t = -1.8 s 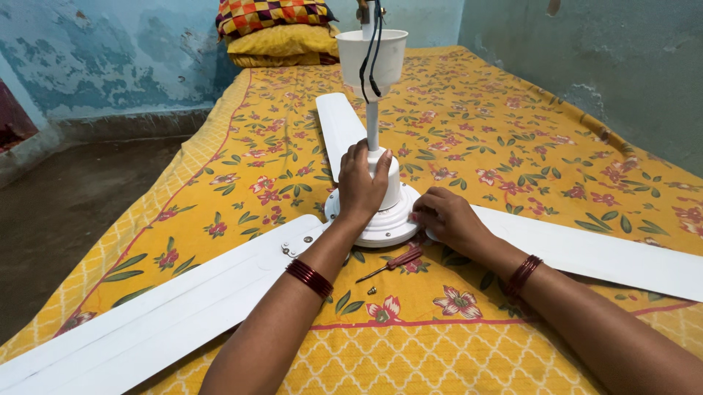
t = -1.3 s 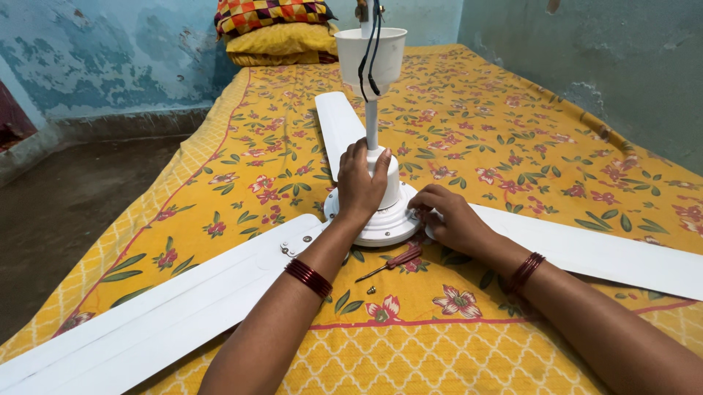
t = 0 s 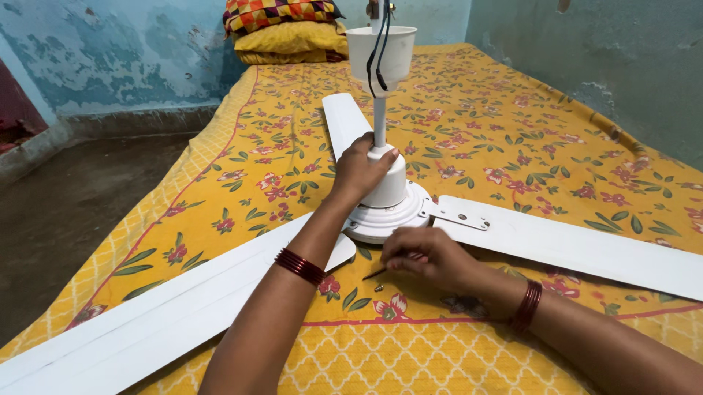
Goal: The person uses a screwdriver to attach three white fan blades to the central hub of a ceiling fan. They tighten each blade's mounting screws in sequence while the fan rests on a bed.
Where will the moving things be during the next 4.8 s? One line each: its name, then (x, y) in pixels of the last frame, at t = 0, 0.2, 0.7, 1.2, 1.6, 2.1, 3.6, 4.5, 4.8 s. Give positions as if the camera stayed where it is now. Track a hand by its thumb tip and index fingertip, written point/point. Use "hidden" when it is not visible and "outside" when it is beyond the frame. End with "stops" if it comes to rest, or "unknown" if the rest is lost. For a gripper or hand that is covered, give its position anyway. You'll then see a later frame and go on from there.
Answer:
white fan blade: (588, 251) (588, 251) (588, 251) (588, 251) (588, 251) (615, 254) (675, 257) (643, 248) (643, 248)
red-handled screwdriver: (384, 270) (384, 270) (384, 270) (392, 268) (430, 233) (497, 215) (552, 204) hidden hidden
left hand: (397, 152)/(381, 140) (395, 159)/(375, 141) (396, 171)/(369, 144) (387, 182)/(358, 154) (380, 220)/(347, 194) (363, 249)/(331, 199) (397, 260)/(384, 206) (376, 229)/(383, 220) (376, 227)/(383, 224)
right hand: (392, 266)/(388, 261) (390, 294)/(388, 286) (395, 278)/(392, 270) (407, 272)/(397, 260) (423, 230)/(420, 218) (472, 257)/(476, 195) (530, 243)/(533, 200) (445, 225)/(428, 198) (442, 225)/(424, 200)

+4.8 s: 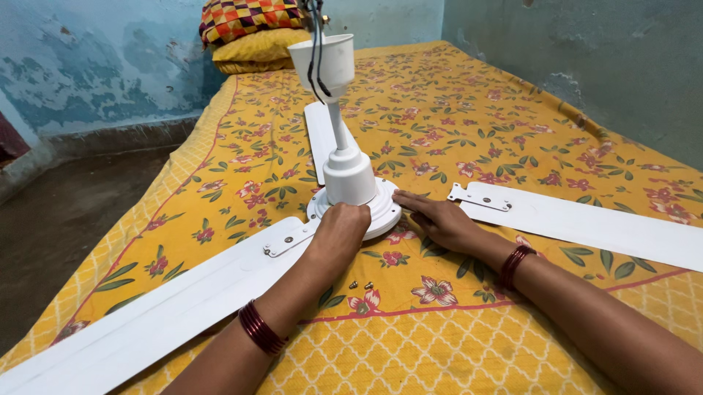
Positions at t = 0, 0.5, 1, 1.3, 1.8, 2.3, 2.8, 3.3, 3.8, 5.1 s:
white ceiling fan: (349, 181) (351, 181) (349, 182) (346, 181) (344, 179) (343, 179) (343, 180) (342, 189) (342, 197) (343, 197)
red-handled screwdriver: hidden hidden hidden hidden hidden hidden hidden (422, 253) (427, 268) (399, 192)
left hand: (349, 224)/(356, 221) (336, 220)/(344, 215) (319, 207)/(325, 206) (307, 210)/(322, 196) (326, 198)/(330, 193) (362, 215)/(313, 188) (351, 219)/(319, 192) (341, 230)/(320, 198) (339, 242)/(321, 197) (339, 237)/(319, 203)
right hand: (414, 218)/(395, 194) (413, 230)/(388, 210) (392, 262)/(372, 234) (396, 266)/(365, 236) (432, 212)/(419, 191) (423, 203)/(419, 190) (425, 213)/(420, 204) (427, 238)/(422, 228) (426, 251)/(430, 244) (404, 183)/(404, 175)

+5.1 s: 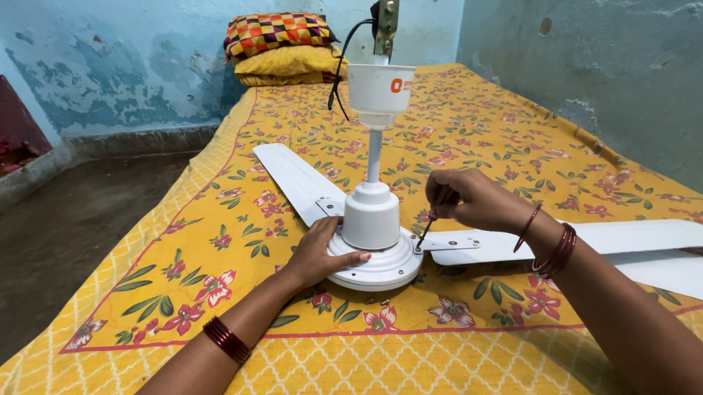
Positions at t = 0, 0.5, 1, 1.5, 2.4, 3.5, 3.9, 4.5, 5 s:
red-handled screwdriver: (431, 219) (432, 219) (428, 221) (428, 219) (423, 218) (422, 213) (420, 213) (412, 219) (417, 219)
left hand: (366, 259)/(344, 222) (366, 258)/(346, 222) (368, 259)/(348, 223) (369, 255)/(344, 217) (433, 190)/(437, 184) (425, 188)/(426, 184) (426, 191)/(424, 186) (423, 196)/(393, 200) (424, 191)/(416, 195)
right hand: (436, 210)/(436, 202) (441, 212)/(436, 208) (430, 206)/(429, 198) (429, 205)/(432, 194) (426, 212)/(419, 205) (412, 239)/(430, 239) (413, 240)/(428, 241) stops

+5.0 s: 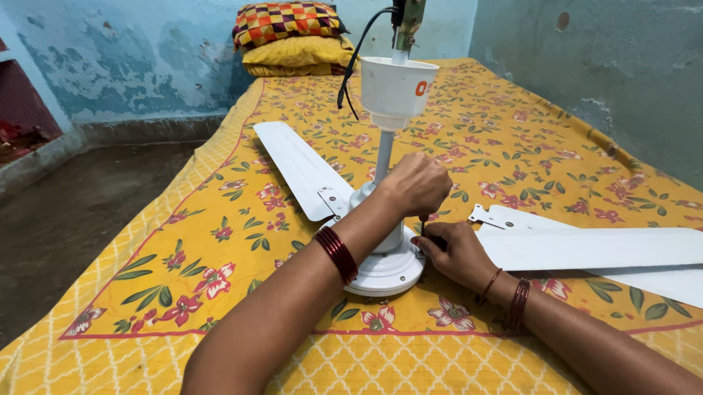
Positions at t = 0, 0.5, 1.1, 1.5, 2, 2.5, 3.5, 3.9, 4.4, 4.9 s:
left hand: (432, 190)/(423, 194) (442, 187)/(439, 190) (461, 153)/(461, 175) (478, 161)/(443, 186) (455, 147)/(441, 190) (439, 147)/(443, 191) (460, 171)/(466, 175) (476, 165)/(442, 188) (442, 152)/(439, 199) (450, 154)/(450, 191)
right hand: (417, 241)/(430, 243) (420, 233)/(426, 240) (419, 238)/(432, 246) (420, 239)/(428, 245) (424, 241)/(421, 235) (437, 248)/(436, 243) (432, 230)/(428, 231) (430, 233)/(425, 231) (438, 240)/(432, 238) (432, 235)/(428, 237)

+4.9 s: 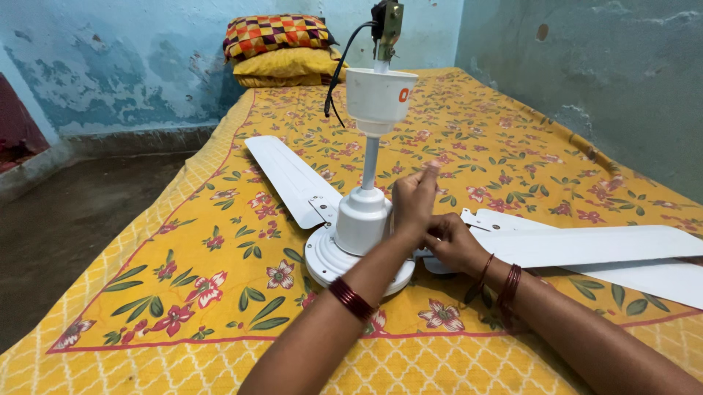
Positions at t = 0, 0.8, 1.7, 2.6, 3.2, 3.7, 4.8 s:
left hand: (431, 156)/(432, 192) (434, 151)/(422, 196) (451, 161)/(427, 194) (441, 155)/(436, 184) (442, 162)/(433, 178) (453, 156)/(442, 187) (432, 150)/(436, 179)

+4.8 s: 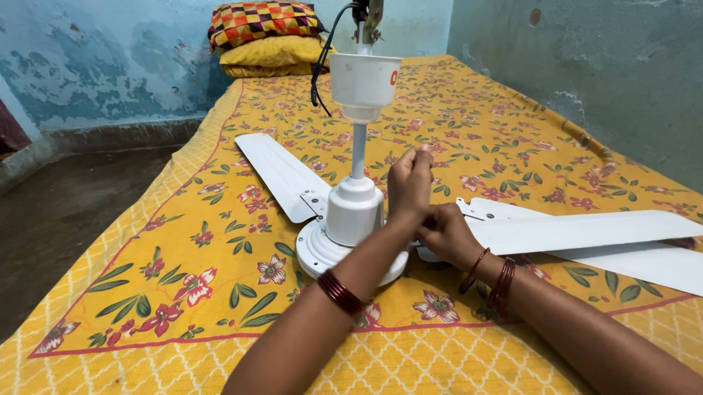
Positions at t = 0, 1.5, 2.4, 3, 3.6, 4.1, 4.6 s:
left hand: (424, 139)/(429, 170) (429, 139)/(431, 169) (425, 182)/(419, 182) (425, 177)/(401, 185) (437, 180)/(409, 189) (424, 180)/(405, 177) (422, 180)/(409, 172)
right hand: (411, 226)/(409, 226) (409, 235)/(406, 228) stops

